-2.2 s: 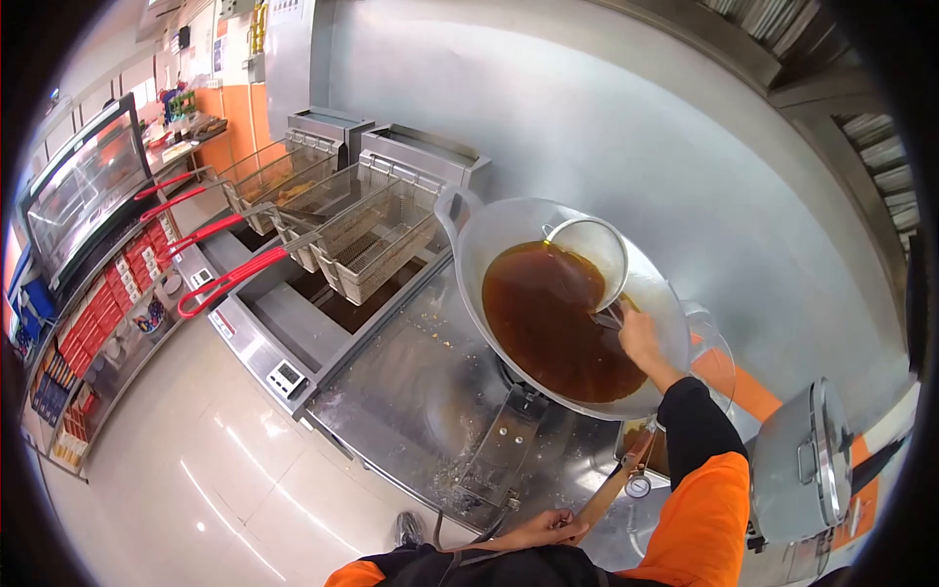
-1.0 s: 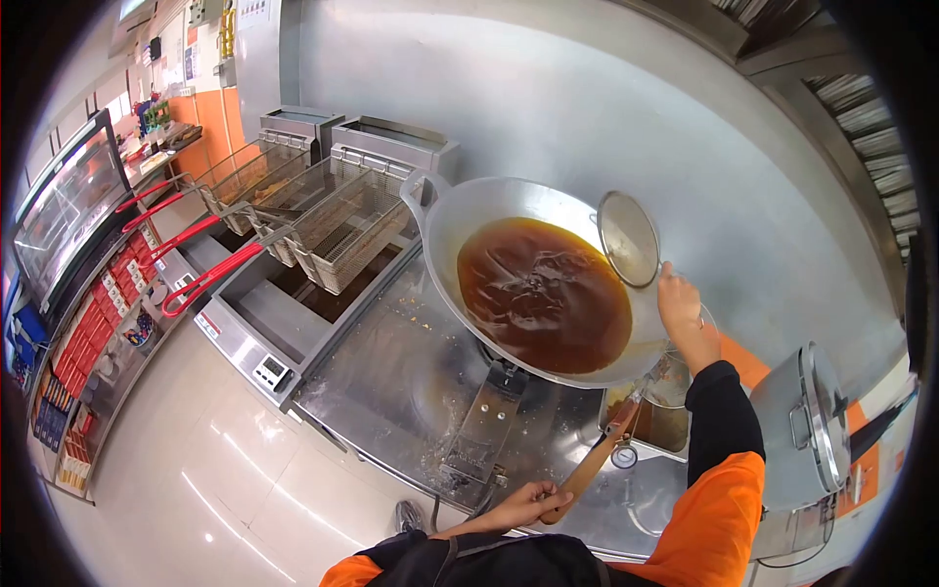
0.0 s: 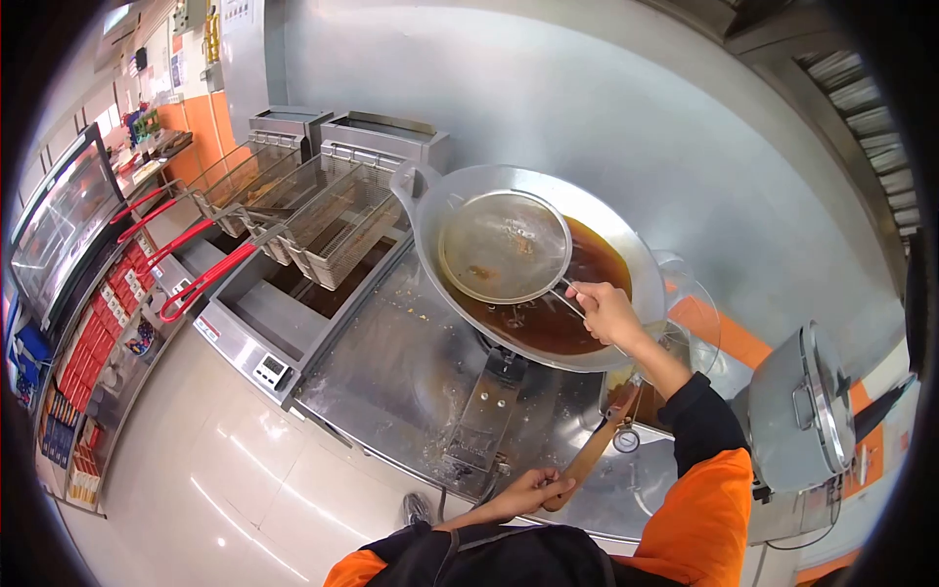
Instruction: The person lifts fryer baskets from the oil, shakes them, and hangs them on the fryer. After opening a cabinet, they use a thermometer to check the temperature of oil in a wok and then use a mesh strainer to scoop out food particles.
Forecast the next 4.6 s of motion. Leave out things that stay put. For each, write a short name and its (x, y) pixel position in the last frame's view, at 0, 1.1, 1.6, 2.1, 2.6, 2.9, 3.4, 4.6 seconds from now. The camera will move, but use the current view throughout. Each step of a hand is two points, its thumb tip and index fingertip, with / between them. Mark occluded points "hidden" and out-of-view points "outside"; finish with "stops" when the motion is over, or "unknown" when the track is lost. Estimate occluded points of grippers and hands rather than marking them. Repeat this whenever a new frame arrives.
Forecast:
round metal mesh strainer: (508, 249) (551, 274) (506, 260) (617, 234) (595, 274) (542, 289) (514, 269) (656, 243)
right hand: (583, 296)/(575, 297) (608, 302)/(604, 301) (582, 301)/(575, 302) (688, 287)/(678, 271) (662, 294)/(650, 283) (618, 311)/(607, 306) (597, 305)/(587, 302) (712, 289)/(703, 273)

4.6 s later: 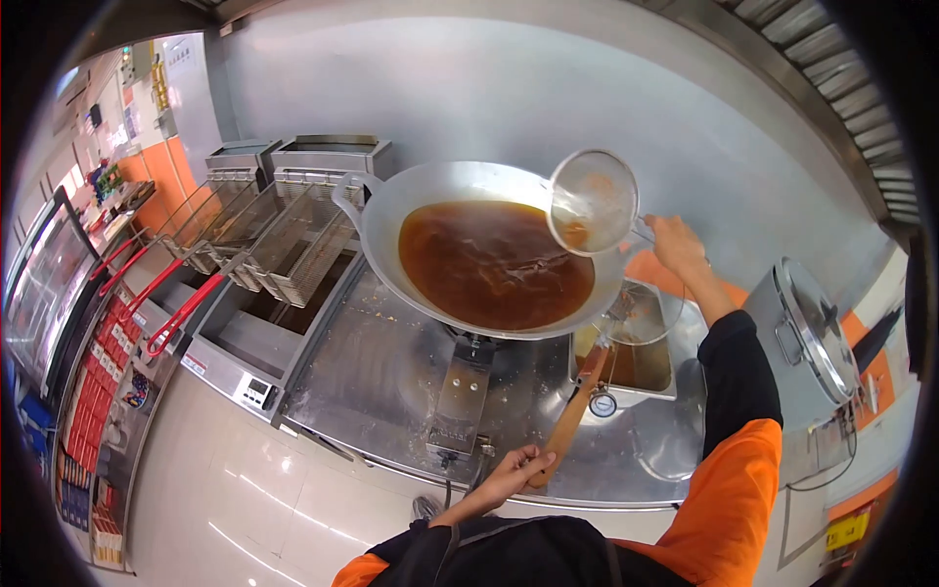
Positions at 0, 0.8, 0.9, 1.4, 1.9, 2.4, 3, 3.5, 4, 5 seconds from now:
round metal mesh strainer: (594, 204) (465, 264) (457, 256) (491, 235) (558, 249) (683, 313) (668, 356) (656, 361) (656, 355) (670, 316)
right hand: (659, 238)/(648, 225) (548, 277)/(541, 277) (539, 274)/(532, 276) (573, 264)/(565, 261) (637, 293)/(629, 284) (726, 400)/(728, 382) (694, 434)/(695, 415) (686, 431)/(687, 421) (682, 429)/(683, 421) (677, 381)/(669, 383)

